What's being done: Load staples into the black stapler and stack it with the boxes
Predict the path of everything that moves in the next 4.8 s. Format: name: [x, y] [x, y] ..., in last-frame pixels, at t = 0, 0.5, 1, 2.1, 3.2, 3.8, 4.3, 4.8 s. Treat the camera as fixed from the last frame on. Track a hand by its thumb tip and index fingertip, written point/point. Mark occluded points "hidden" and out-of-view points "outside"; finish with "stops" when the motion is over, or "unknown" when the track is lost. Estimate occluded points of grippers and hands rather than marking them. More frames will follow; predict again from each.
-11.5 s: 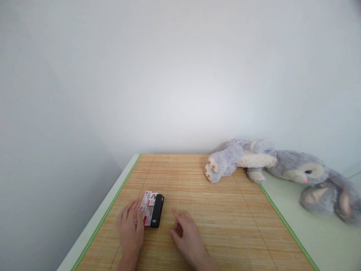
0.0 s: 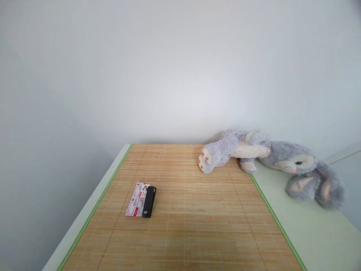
black stapler: [149, 202] [149, 202] [149, 202] [149, 202] [149, 202] [183, 193] [185, 191] [197, 193]

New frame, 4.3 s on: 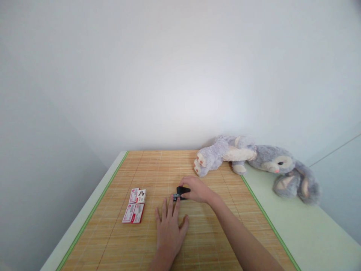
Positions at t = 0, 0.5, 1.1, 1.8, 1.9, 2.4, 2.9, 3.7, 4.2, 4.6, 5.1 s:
black stapler: [183, 193] [193, 195] [193, 195] [193, 195] [193, 195] [193, 195] [193, 195] [193, 195] [193, 195] [193, 195] [195, 200]
red and grey staple box: [138, 213] [138, 213] [165, 214] [187, 209] [186, 208] [189, 214] [191, 214] [188, 214] [191, 213] stops
left hand: [184, 216]/[181, 199] [180, 215]/[181, 199] [164, 229]/[169, 221] [182, 216]/[187, 209] [183, 219]/[185, 206] [185, 222]/[185, 208] [181, 221]/[181, 212] [181, 222]/[181, 213] [181, 223]/[182, 211] [187, 220]/[186, 211] [183, 208]/[182, 200]
right hand: [184, 197]/[182, 190] [212, 199]/[211, 190] [201, 229]/[199, 223] [196, 220]/[195, 215] [196, 216]/[194, 212] [196, 215]/[199, 212] [202, 217]/[198, 204] [192, 209]/[192, 211] [203, 217]/[199, 207] [197, 221]/[193, 209] [188, 202]/[187, 201]

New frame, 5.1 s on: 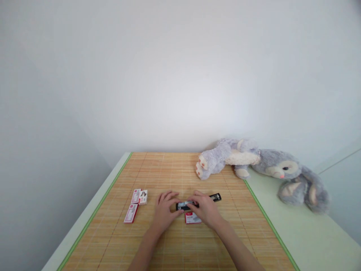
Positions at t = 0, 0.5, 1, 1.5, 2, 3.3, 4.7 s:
left hand: [183, 211]/[183, 202] [184, 213]/[184, 204] [184, 213]/[183, 204] [183, 213]/[183, 204] [184, 212]/[183, 204] [183, 212]/[183, 204] [177, 226]/[190, 217]
right hand: [189, 204]/[187, 203] [187, 207]/[185, 206] [190, 208]/[188, 205] [188, 210]/[187, 212] [187, 211]/[186, 211] [191, 213]/[189, 208] [193, 205]/[191, 199]

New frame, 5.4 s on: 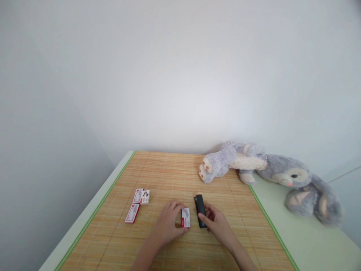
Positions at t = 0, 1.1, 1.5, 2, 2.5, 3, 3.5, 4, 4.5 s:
pink-bordered white staple box: [133, 213] [164, 217] [189, 216] [190, 218] [190, 216] [190, 216] hidden hidden hidden
pink-bordered white staple box: [138, 196] [138, 196] [138, 196] [138, 196] [138, 196] [162, 197] [190, 216] stops
small white box with stapler picture: [145, 196] [145, 196] [145, 196] [145, 196] [145, 196] [145, 196] [145, 196] [148, 198] [188, 201]
left hand: [186, 230]/[188, 210] [166, 218]/[163, 206] [196, 231]/[189, 203] [192, 230]/[195, 213] [140, 200]/[143, 184] [161, 205]/[162, 189] [193, 231]/[196, 208] [144, 191]/[143, 191] [185, 194]/[186, 195]
right hand: [200, 214]/[201, 210] [204, 215]/[201, 212] [206, 214]/[200, 211] [201, 216]/[198, 214] [207, 214]/[200, 210] [205, 214]/[200, 211] [203, 216]/[199, 215] [192, 234]/[200, 201] [193, 231]/[197, 202]

